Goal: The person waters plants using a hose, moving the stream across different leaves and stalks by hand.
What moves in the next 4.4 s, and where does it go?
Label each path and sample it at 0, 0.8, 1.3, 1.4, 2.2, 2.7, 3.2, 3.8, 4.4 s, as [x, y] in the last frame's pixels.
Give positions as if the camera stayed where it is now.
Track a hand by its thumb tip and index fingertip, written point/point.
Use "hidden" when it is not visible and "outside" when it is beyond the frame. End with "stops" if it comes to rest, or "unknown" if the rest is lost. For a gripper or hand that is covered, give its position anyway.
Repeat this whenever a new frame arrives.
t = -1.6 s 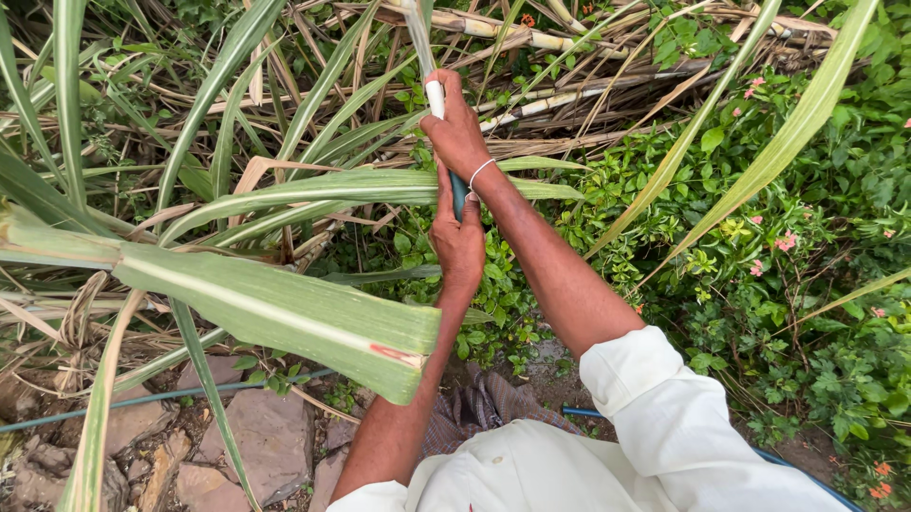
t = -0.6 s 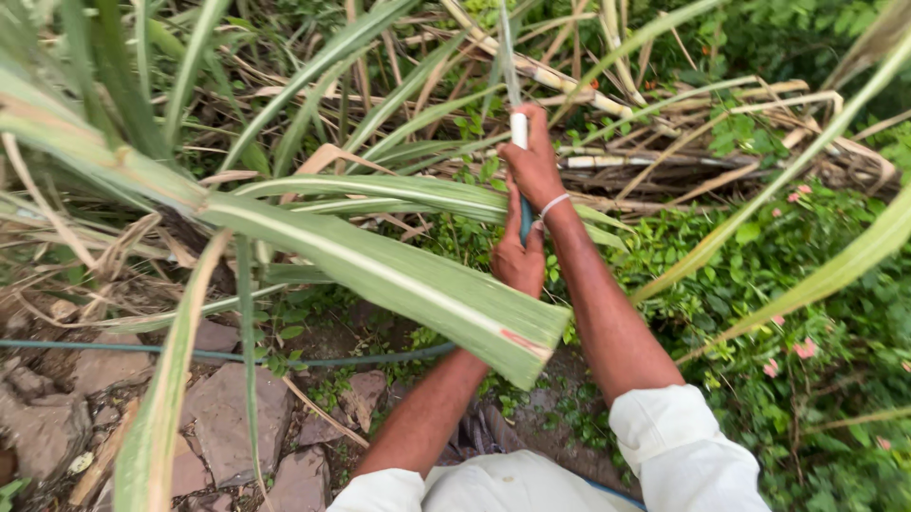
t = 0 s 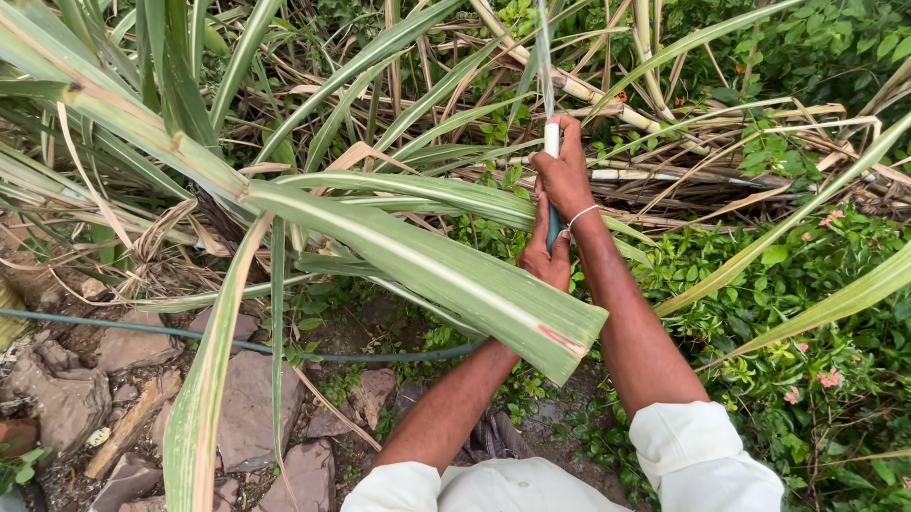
blue-green garden hose with white tip: [552, 225] [596, 255] [636, 273] [641, 278] [687, 318] [687, 307] [719, 251] [734, 256] [707, 260]
left hand: [566, 231]/[540, 193] [608, 267]/[593, 219] [646, 288]/[639, 238] [652, 294]/[648, 243] [695, 335]/[706, 288] [694, 320]/[716, 269] [725, 268]/[747, 206] [724, 286]/[743, 227] [670, 304]/[668, 281]
right hand: [534, 156]/[552, 123] [597, 187]/[623, 161] [649, 205]/[679, 186] [658, 211]/[689, 191] [731, 260]/[772, 251] [740, 247]/[788, 236] [785, 182]/[845, 165] [875, 176]/[796, 196] [842, 162]/[795, 186]

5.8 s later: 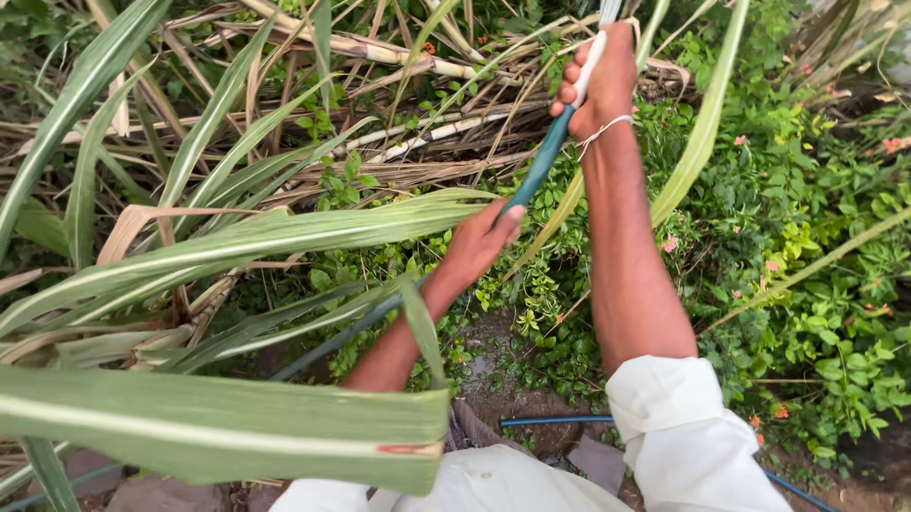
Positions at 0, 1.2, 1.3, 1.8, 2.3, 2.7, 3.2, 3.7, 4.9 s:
blue-green garden hose with white tip: [542, 164] [534, 156] [537, 155] [527, 162] [489, 172] [477, 169] [496, 153] [482, 177] [490, 177]
left hand: [515, 208]/[516, 217] [516, 206]/[499, 229] [520, 205]/[501, 227] [505, 218]/[489, 243] [479, 234]/[468, 255] [466, 231]/[457, 251] [480, 214]/[467, 190] [470, 218]/[461, 183] [496, 194]/[486, 143]
right hand: [615, 24]/[586, 58] outside/[572, 30] outside/[577, 28] [579, 22]/[559, 54] [511, 30]/[499, 66] [497, 32]/[486, 64] [537, 8]/[521, 27] [504, 56]/[539, 21] [502, 57]/[528, 16]

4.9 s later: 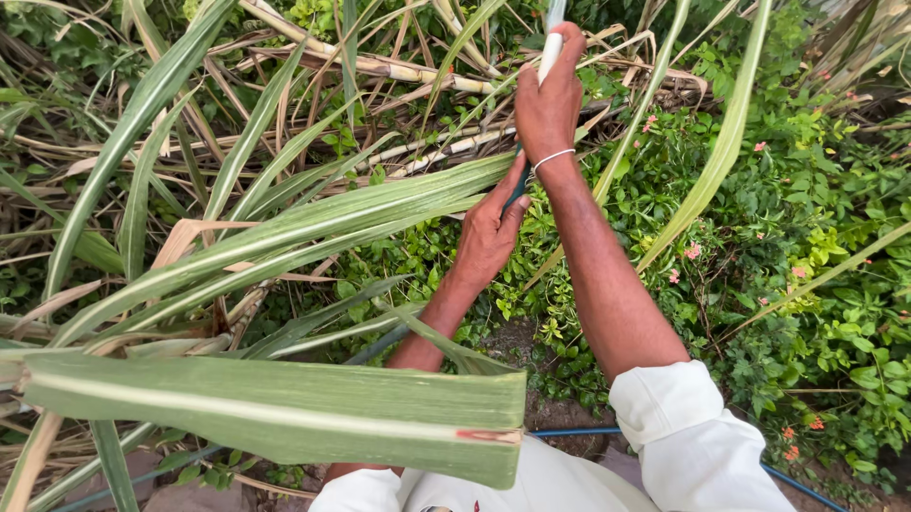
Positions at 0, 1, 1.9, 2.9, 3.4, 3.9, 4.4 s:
blue-green garden hose with white tip: [520, 185] [526, 203] [540, 154] [496, 144] [513, 156] [512, 187] [480, 188]
left hand: [527, 201]/[517, 152] [535, 212]/[526, 162] [545, 165]/[542, 104] [504, 152]/[487, 95] [524, 163]/[513, 111] [525, 195]/[507, 149] [493, 194]/[472, 144]
right hand: [531, 70]/[558, 30] [550, 97]/[577, 68] [561, 58]/[591, 30] [494, 51]/[517, 7] [534, 67]/[561, 32] [521, 98]/[541, 67] [478, 93]/[495, 55]

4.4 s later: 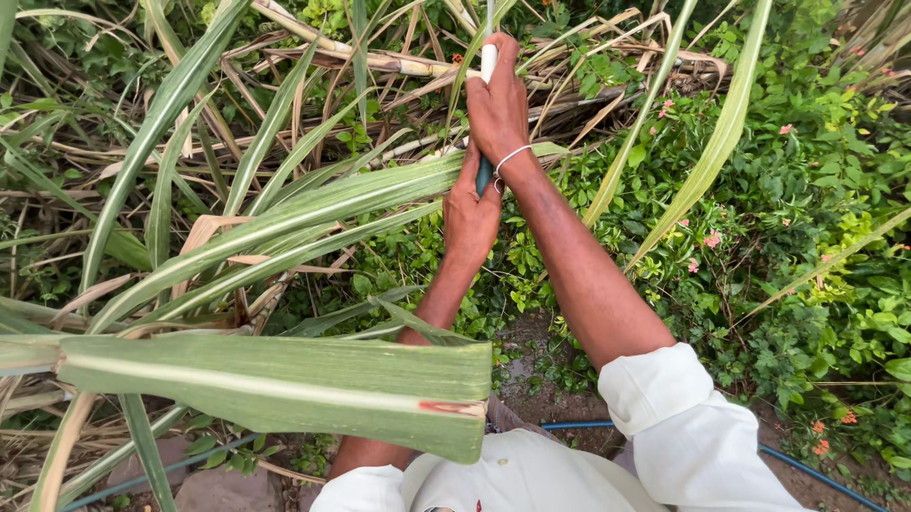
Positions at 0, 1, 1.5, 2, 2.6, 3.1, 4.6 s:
blue-green garden hose with white tip: [484, 175] [486, 201] [498, 205] [539, 227] [562, 250] [593, 293] [707, 343]
left hand: [497, 181]/[474, 131] [496, 207]/[474, 159] [507, 214]/[487, 165] [548, 235]/[538, 181] [570, 260]/[570, 210] [603, 302]/[602, 254] [705, 359]/[723, 306]
right hand: [479, 78]/[495, 39] [480, 109]/[493, 73] [493, 114]/[508, 77] [559, 144]/[583, 111] [600, 171]/[627, 146] [635, 216]/[668, 194] [772, 271]/[812, 256]

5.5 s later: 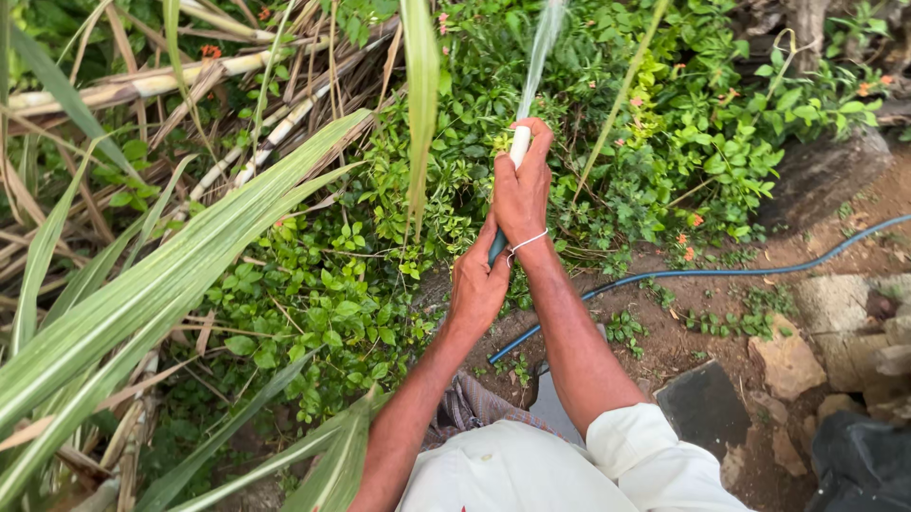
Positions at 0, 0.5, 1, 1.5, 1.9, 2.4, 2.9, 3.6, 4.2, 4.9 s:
blue-green garden hose with white tip: [497, 246] [497, 238] [496, 204] [475, 176] [453, 209] [441, 224] [393, 242] [389, 271] [371, 300] [402, 267]
left hand: [504, 254]/[492, 202] [503, 246]/[485, 194] [503, 213]/[486, 155] [484, 189]/[464, 124] [464, 218]/[439, 165] [452, 232]/[426, 182] [407, 248]/[372, 201] [402, 274]/[366, 230] [384, 301]/[347, 264] [412, 273]/[375, 222]
right hand: [507, 154]/[525, 123] [500, 144]/[518, 112] [500, 100]/[521, 67] [484, 60]/[505, 17] [451, 110]/[466, 70] [433, 124]/[446, 85] [370, 143]/[377, 102] [364, 181]/[369, 145] [335, 217]/[337, 179] [376, 169]/[385, 129]

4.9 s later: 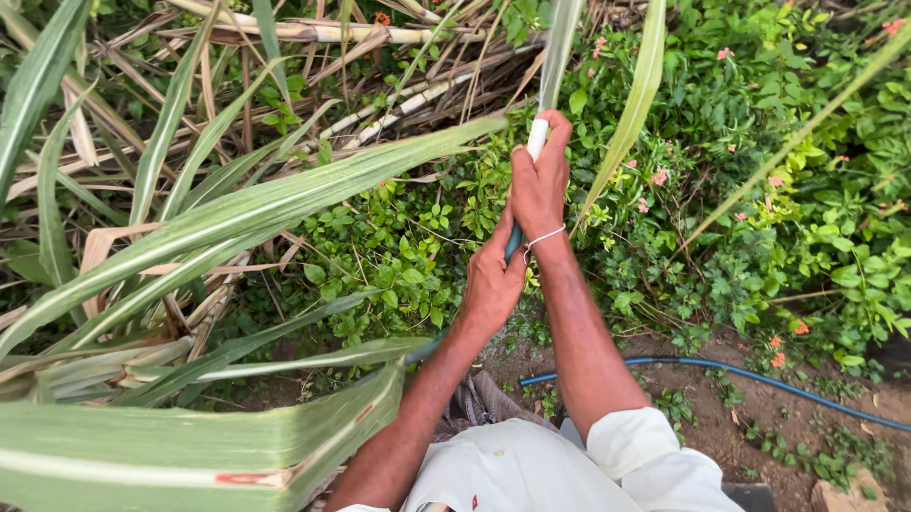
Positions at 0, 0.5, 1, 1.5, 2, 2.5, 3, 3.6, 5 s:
blue-green garden hose with white tip: [512, 242] [472, 252] [488, 246] [586, 249] [588, 250] [573, 243] [611, 246] [625, 159] [591, 138]
left hand: [520, 250]/[505, 193] [485, 259]/[460, 209] [498, 251]/[479, 203] [588, 261]/[593, 206] [596, 262]/[596, 202] [580, 252]/[576, 195] [614, 257]/[625, 199] [631, 178]/[637, 101] [611, 151]/[613, 87]
right hand: [522, 147]/[544, 113] [464, 159]/[477, 123] [488, 151]/[506, 116] [632, 163]/[666, 140] [626, 160]/[657, 132] [604, 150]/[635, 121] [663, 159]/[702, 135] [674, 55]/[721, 12] [647, 34]/[684, 1]

